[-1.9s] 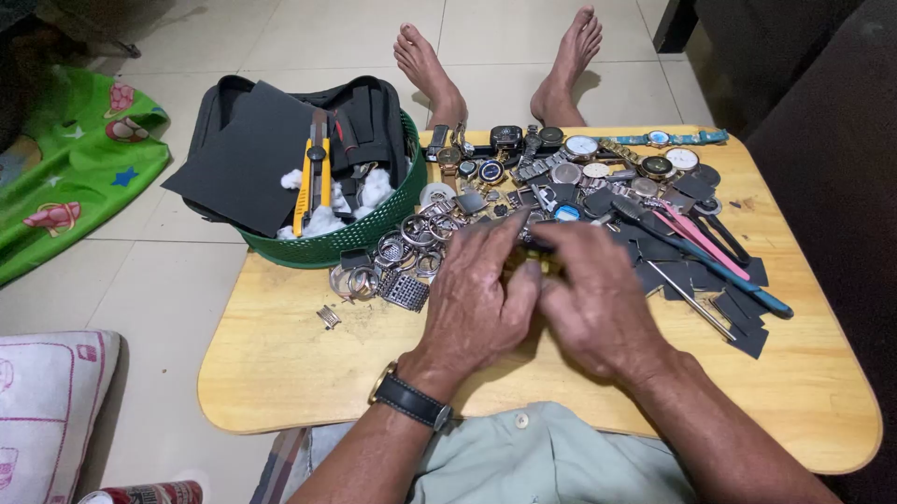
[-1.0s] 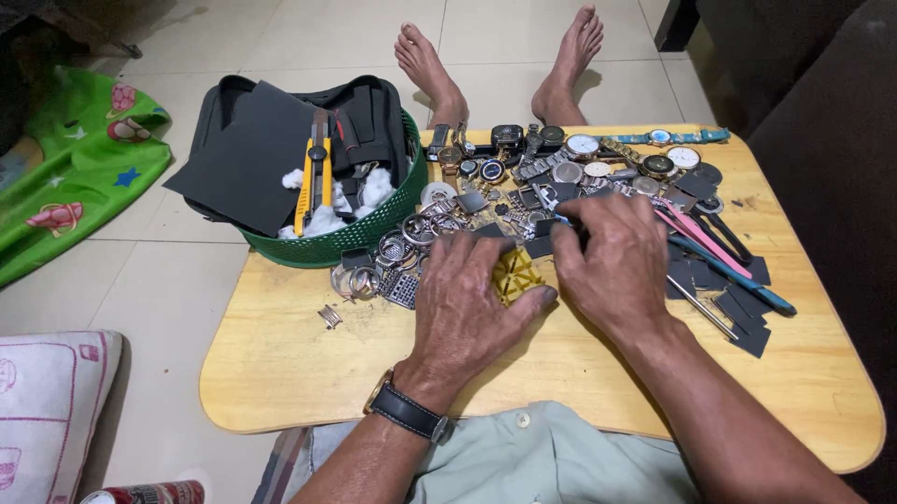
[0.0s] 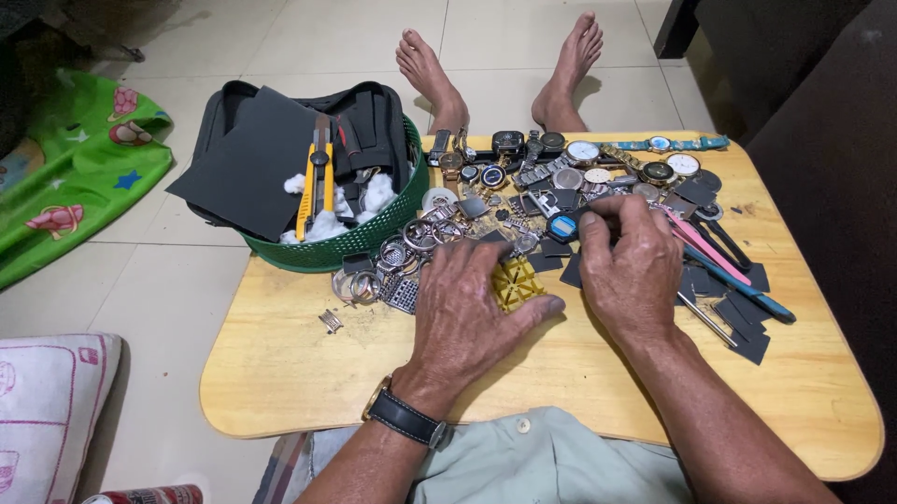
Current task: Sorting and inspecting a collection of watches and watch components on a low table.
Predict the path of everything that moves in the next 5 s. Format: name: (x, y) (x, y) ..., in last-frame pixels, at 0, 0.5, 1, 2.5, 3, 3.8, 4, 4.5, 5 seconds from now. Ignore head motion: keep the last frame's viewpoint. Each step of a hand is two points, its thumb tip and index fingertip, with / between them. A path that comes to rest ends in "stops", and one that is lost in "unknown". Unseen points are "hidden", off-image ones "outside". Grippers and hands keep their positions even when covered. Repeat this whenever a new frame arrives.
left hand: (562, 297)/(510, 243) (522, 269)/(507, 252) (527, 270)/(501, 233) (535, 270)/(522, 251) (535, 268)/(521, 249) (533, 268)/(520, 248) (534, 269)/(520, 249) (533, 269)/(520, 253) (553, 275)/(521, 234)
right hand: (590, 220)/(594, 209) (536, 254)/(528, 235) (536, 239)/(541, 227) (654, 209)/(652, 202) (634, 203)/(622, 192) (654, 188)/(643, 171) (643, 179)/(641, 171) (612, 195)/(593, 183) (606, 201)/(601, 190)

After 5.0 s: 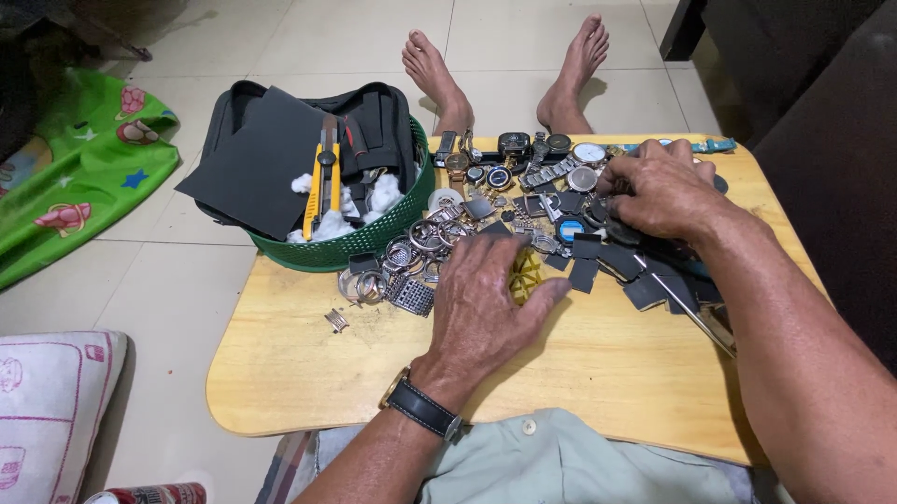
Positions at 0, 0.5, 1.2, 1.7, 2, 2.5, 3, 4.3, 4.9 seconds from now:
metal watch band piece: hidden hidden hidden hidden hidden hidden hidden (510, 234) (526, 252)
left hand: (560, 279)/(528, 238) (555, 293)/(525, 232) (507, 255)/(483, 224) (507, 256)/(484, 226) (502, 256)/(482, 232) (488, 264)/(473, 245) (488, 263)/(475, 245) (502, 246)/(507, 237) (516, 261)/(517, 255)
right hand: (612, 205)/(607, 193) (614, 207)/(605, 192) (503, 207)/(483, 196) (502, 207)/(492, 199) (480, 204)/(463, 201) (456, 225)/(460, 211) (459, 224)/(461, 214) (538, 236)/(527, 222) (589, 238)/(583, 229)

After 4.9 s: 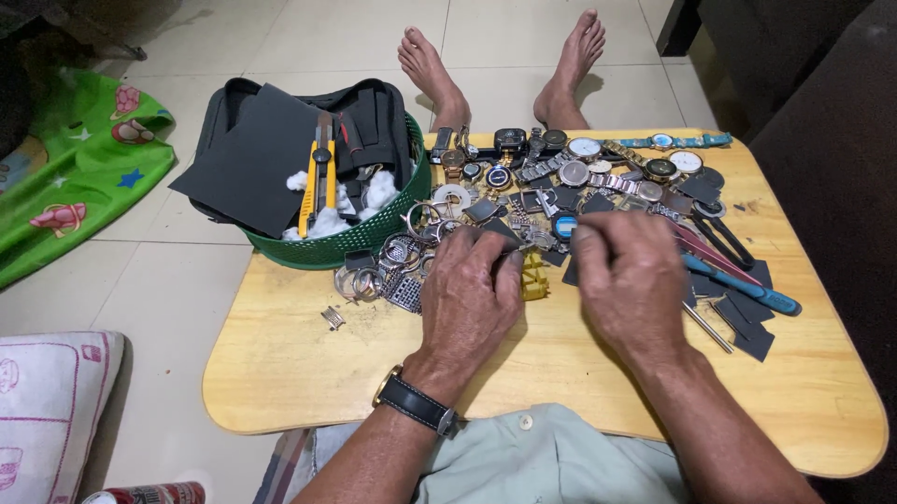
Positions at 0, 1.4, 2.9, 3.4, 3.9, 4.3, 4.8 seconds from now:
small metal watchmaker's hammer: (695, 315) hidden hidden hidden hidden hidden (648, 231)
left hand: (511, 257)/(512, 250) (512, 258)/(507, 260) stops
right hand: (584, 233)/(579, 224) (663, 251)/(657, 241) (614, 248)/(627, 217) (653, 250)/(653, 225) (657, 231)/(651, 218) (649, 270)/(639, 280) (654, 235)/(671, 241)

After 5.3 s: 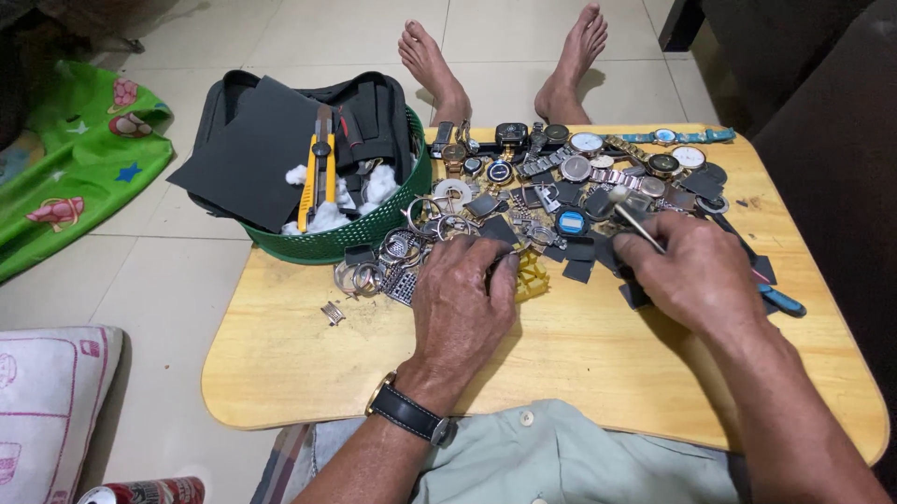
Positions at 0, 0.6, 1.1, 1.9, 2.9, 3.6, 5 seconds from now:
small metal watchmaker's hammer: (653, 242) (554, 200) (552, 196) (569, 213) (559, 227) (577, 252) (576, 256)
metal watch band piece: (514, 251) (506, 254) (513, 250) (519, 246) (518, 226) (522, 231) (527, 231)
left hand: (508, 262)/(506, 260) (508, 259)/(508, 253) (509, 255)/(510, 249) (498, 249)/(501, 245) (510, 253)/(517, 241) (487, 232)/(491, 225) (492, 233)/(489, 231)
right hand: (619, 237)/(635, 249) (543, 212)/(553, 218) (549, 204)/(555, 217) (543, 216)/(538, 197) (530, 233)/(522, 216) (554, 208)/(541, 211) (562, 210)/(543, 206)

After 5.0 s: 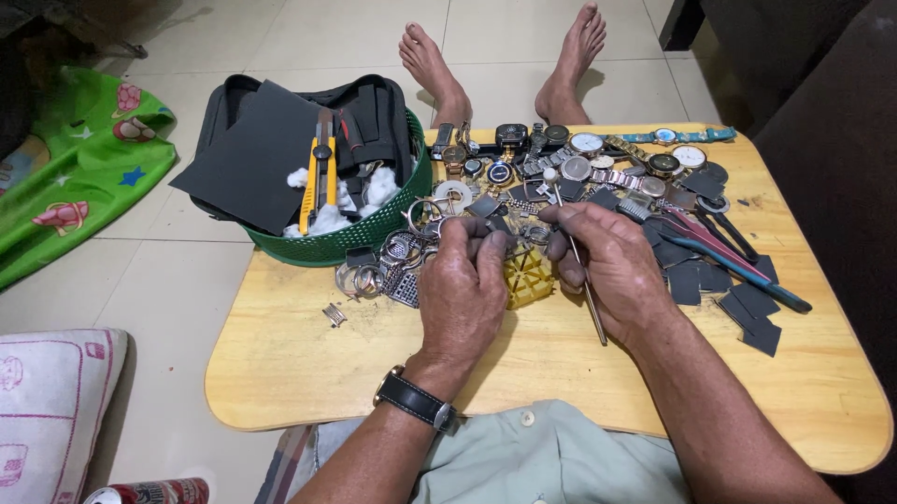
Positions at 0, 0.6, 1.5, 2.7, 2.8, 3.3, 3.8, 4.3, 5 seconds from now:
small metal watchmaker's hammer: (576, 258) (577, 258) (565, 237) (564, 244) (562, 241) (552, 254) (559, 241) stops
left hand: (492, 235)/(489, 233) (493, 234)/(491, 230) (514, 245)/(518, 233) (517, 249)/(521, 242) (501, 240)/(507, 234) (509, 253)/(512, 241) (521, 243)/(524, 237) (523, 246)/(527, 236) (498, 232)/(506, 230)
right hand: (562, 212)/(543, 208) (563, 212)/(544, 209) (575, 215)/(564, 201) (579, 234)/(577, 234) (575, 235)/(572, 232) (560, 260)/(563, 260) (570, 248)/(572, 251) (565, 254)/(561, 255) (571, 249)/(567, 250)

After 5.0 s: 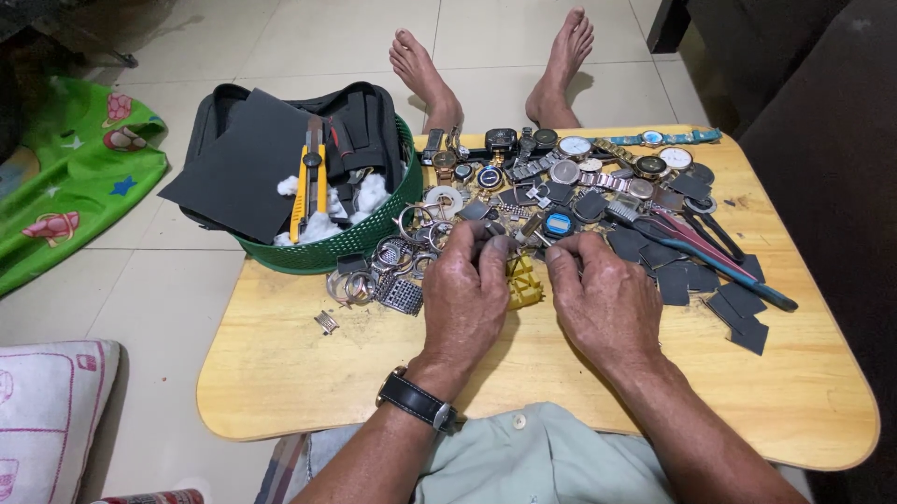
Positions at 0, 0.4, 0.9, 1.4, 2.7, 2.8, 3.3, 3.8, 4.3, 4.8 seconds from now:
small metal watchmaker's hammer: (548, 244) (547, 242) (547, 243) (547, 243) (564, 231) (562, 235) (556, 240) (567, 237) (563, 242) (583, 237)
metal watch band piece: (521, 234) (522, 232) (522, 233) (522, 233) (527, 237) (528, 236) (528, 237) (534, 239) (542, 241) (544, 241)
left hand: (488, 236)/(496, 233) (491, 240)/(500, 235) (489, 242)/(499, 233) (490, 243)/(499, 233) (498, 244)/(509, 239) (499, 245)/(509, 238) (506, 245)/(508, 238) (513, 245)/(520, 237) (525, 252)/(529, 237) (526, 245)/(529, 231)
right hand: (562, 251)/(557, 252) (561, 250)/(558, 251) (560, 250)/(558, 253) (562, 250)/(559, 251) (574, 240)/(573, 239) (572, 240)/(570, 243) (569, 246)/(566, 245) (579, 243)/(574, 240) (568, 246)/(566, 249) (589, 251)/(588, 249)

